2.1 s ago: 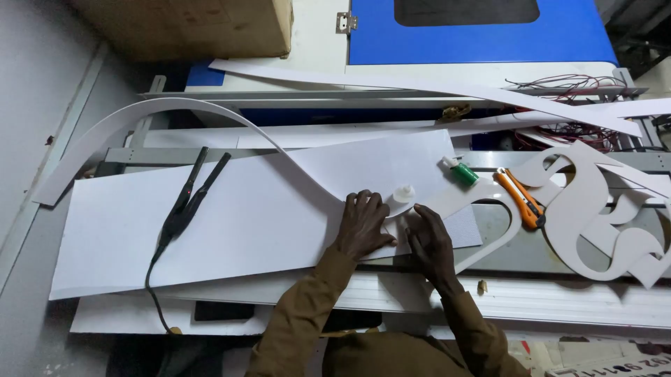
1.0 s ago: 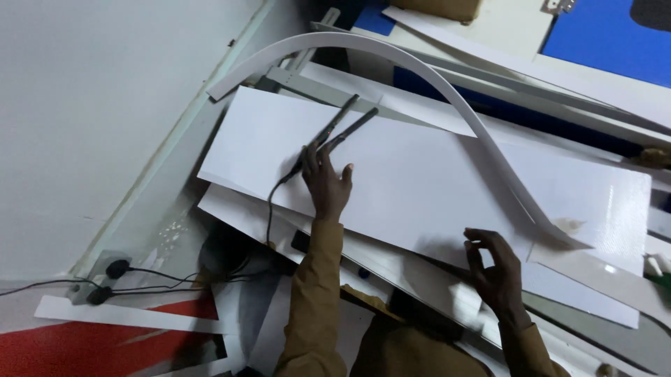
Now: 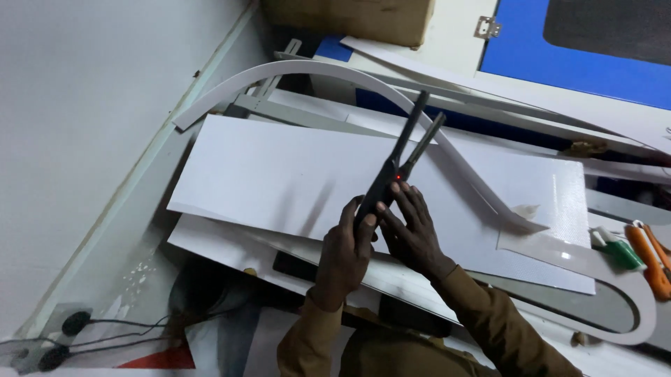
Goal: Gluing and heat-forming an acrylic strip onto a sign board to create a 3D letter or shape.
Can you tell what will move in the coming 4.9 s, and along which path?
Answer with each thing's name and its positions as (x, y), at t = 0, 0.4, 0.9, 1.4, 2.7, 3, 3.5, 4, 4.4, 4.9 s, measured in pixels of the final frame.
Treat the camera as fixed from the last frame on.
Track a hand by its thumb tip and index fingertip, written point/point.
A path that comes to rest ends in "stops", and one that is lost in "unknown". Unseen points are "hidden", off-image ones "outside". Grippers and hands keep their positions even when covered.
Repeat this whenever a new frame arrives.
black hair straightener: (391, 178) (478, 217) outside (666, 299) (584, 257) (581, 256) (562, 241) (555, 222) (545, 216) (539, 228)
long white acrylic strip: (388, 91) (388, 91) (391, 100) (360, 119) (365, 128) stops
left hand: (372, 213)/(364, 198) (428, 241)/(441, 226) (494, 220)/(501, 205) (479, 248)/(486, 244) (477, 247)/(486, 245) (475, 249)/(482, 248) (485, 251)/(483, 248) (473, 238)/(481, 246) (471, 239)/(480, 246) (488, 239)/(484, 242)
right hand: (382, 219)/(376, 203) (442, 249)/(468, 220) outside (649, 287)/outside (549, 241)/(577, 239) (548, 246)/(577, 244) (538, 237)/(563, 236) (542, 225)/(566, 222) (529, 225)/(555, 220) (505, 245)/(533, 221)

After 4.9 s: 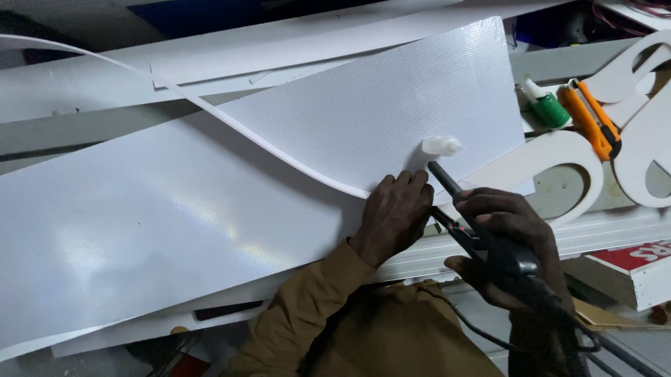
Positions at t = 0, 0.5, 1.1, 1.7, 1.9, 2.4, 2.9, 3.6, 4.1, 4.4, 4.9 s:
black hair straightener: (493, 249) (490, 249) (486, 242) (479, 232) (476, 227) (491, 242) (491, 242) (489, 237) (497, 236) (480, 212) (511, 250)
long white acrylic strip: (180, 92) (180, 92) (177, 91) (172, 90) (176, 89) (187, 92) (179, 88) (184, 74) (207, 87) (212, 94) (223, 101)
left hand: (421, 197)/(418, 204) (423, 207)/(415, 203) (417, 194)/(418, 199) (435, 204)/(426, 201) (432, 205)/(424, 201) (414, 198)/(422, 199) (413, 195)/(418, 204) (431, 193)/(427, 196) (435, 204)/(427, 198) (431, 208)/(436, 180) (422, 208)/(431, 180)
right hand: (451, 267)/(479, 222) (451, 275)/(473, 211) (446, 258)/(468, 197) (449, 250)/(463, 196) (444, 245)/(457, 189) (447, 261)/(476, 204) (453, 265)/(480, 207) (449, 257)/(473, 199) (454, 253)/(486, 193) (471, 236)/(516, 174) (468, 283)/(559, 221)

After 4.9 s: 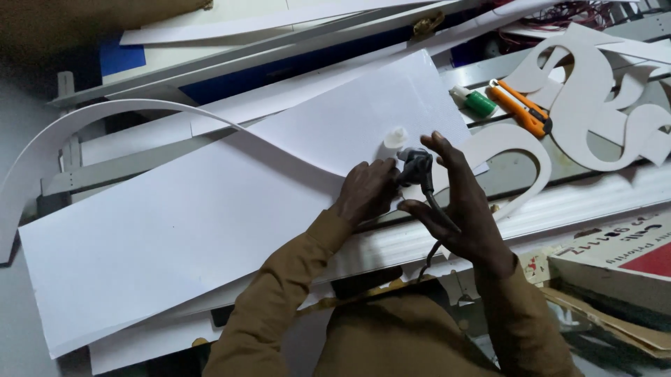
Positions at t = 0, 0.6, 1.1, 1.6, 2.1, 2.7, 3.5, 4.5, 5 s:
right hand: (398, 205)/(432, 134) (396, 178)/(397, 149) (395, 177)/(399, 144) (399, 177)/(390, 134) (394, 178)/(390, 139) (399, 177)/(395, 145) stops

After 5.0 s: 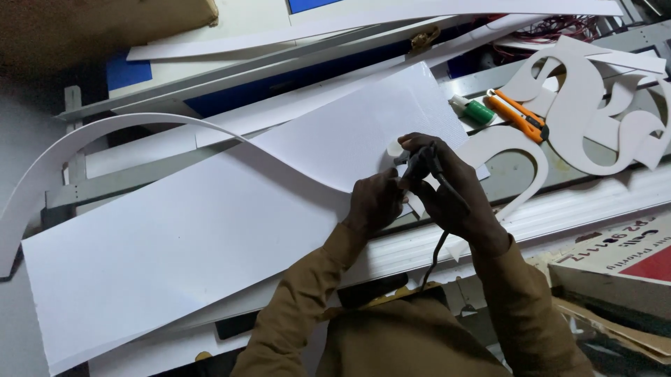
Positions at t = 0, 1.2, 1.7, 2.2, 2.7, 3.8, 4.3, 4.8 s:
black hair straightener: (418, 165) (420, 165) (425, 161) (426, 161) (434, 162) (357, 215) (229, 245) (252, 227)
long white acrylic strip: (237, 137) (235, 135) (235, 137) (222, 134) (216, 137) (220, 134) (225, 135) (230, 132)
white U-shaped letter cutout: (488, 143) (488, 143) (488, 143) (488, 143) (488, 143) (468, 163) (468, 163) (485, 153)
left hand: (399, 198)/(397, 182) (399, 199)/(400, 176) (399, 199)/(396, 183) (402, 202)/(397, 187) (390, 197)/(390, 195) (388, 189)/(389, 194) (383, 203)/(395, 191) (378, 194)/(384, 191)
right hand: (409, 180)/(404, 147) (404, 176)/(403, 143) (402, 178)/(407, 145) (401, 181)/(402, 170) (402, 180)/(409, 156) (358, 281)/(355, 267) (237, 278)/(229, 282) (444, 189)/(435, 164)

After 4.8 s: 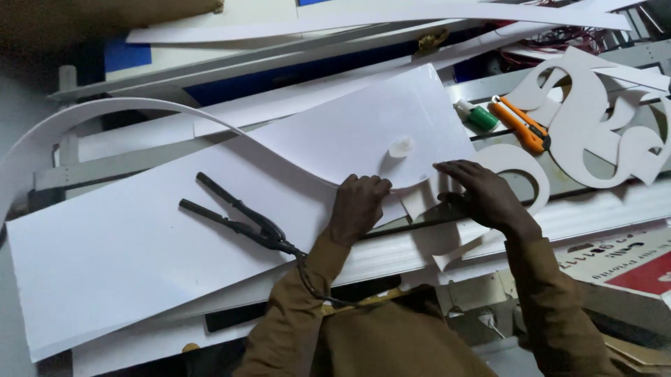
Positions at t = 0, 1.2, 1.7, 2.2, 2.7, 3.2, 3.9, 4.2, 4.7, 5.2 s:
long white acrylic strip: (231, 126) (223, 149) (223, 144) (224, 147) (222, 147) (210, 153) (206, 156) (199, 156) (194, 152) (193, 149)
white U-shaped letter cutout: (488, 161) (417, 198) (412, 200) (413, 206) (415, 211) (417, 210) (418, 222) (423, 235) (424, 253) (422, 254)
small white glue bottle: (401, 149) (401, 149) (401, 149) (401, 149) (401, 149) (401, 149) (401, 149) (401, 149) (401, 149) (417, 145)
left hand: (377, 197)/(384, 194) (380, 176)/(384, 182) (389, 178)/(386, 186) (384, 175)/(388, 182) (383, 185)/(387, 183) (371, 184)/(378, 189) (375, 190)/(378, 186) (378, 206)/(379, 186) (375, 194)/(378, 186) (368, 187)/(372, 180)
right hand: (444, 196)/(436, 169) (407, 197)/(401, 174) (403, 195)/(393, 177) (406, 205)/(396, 178) (406, 205)/(398, 180) (405, 202)/(396, 181) (403, 197)/(396, 179) (402, 193)/(398, 177) (415, 167)/(416, 166) (402, 148)/(408, 129)

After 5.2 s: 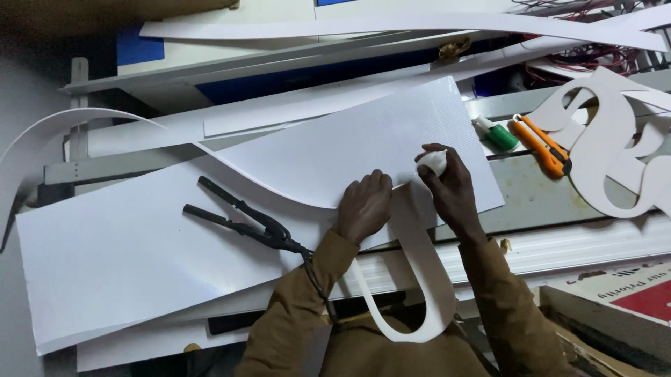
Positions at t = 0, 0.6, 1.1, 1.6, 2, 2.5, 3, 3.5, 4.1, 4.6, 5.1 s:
black hair straightener: (255, 226) (255, 226) (255, 226) (255, 226) (255, 226) (255, 226) (255, 226) (224, 214) (161, 208) (160, 216) (159, 224)
long white acrylic strip: (204, 149) (202, 150) (200, 145) (205, 148) (238, 100) (245, 90) stops
white U-shaped letter cutout: (430, 272) (424, 310) (430, 273) (462, 233) (460, 241) (433, 226) stops
small white glue bottle: (432, 162) (404, 225) (416, 189) (397, 182) (400, 174) (348, 227) (299, 271) (294, 235) (293, 224) (291, 207) (343, 175)
left hand: (379, 200)/(383, 193) (374, 195)/(380, 188) (380, 177)/(384, 170) (387, 176)/(387, 161) (375, 203)/(377, 200) (355, 203)/(353, 205) (342, 177)/(343, 174) (300, 220)/(316, 214) (231, 236)/(225, 233) (210, 242)/(206, 248) (194, 273)/(176, 270)
right hand: (418, 166)/(425, 146) (398, 229)/(403, 203) (407, 204)/(412, 178) (388, 183)/(397, 165) (392, 178)/(399, 163) (325, 238)/(334, 218) (274, 298)/(278, 269) (261, 263)/(268, 243) (277, 254)/(276, 237) (279, 224)/(275, 211) (321, 187)/(323, 165)

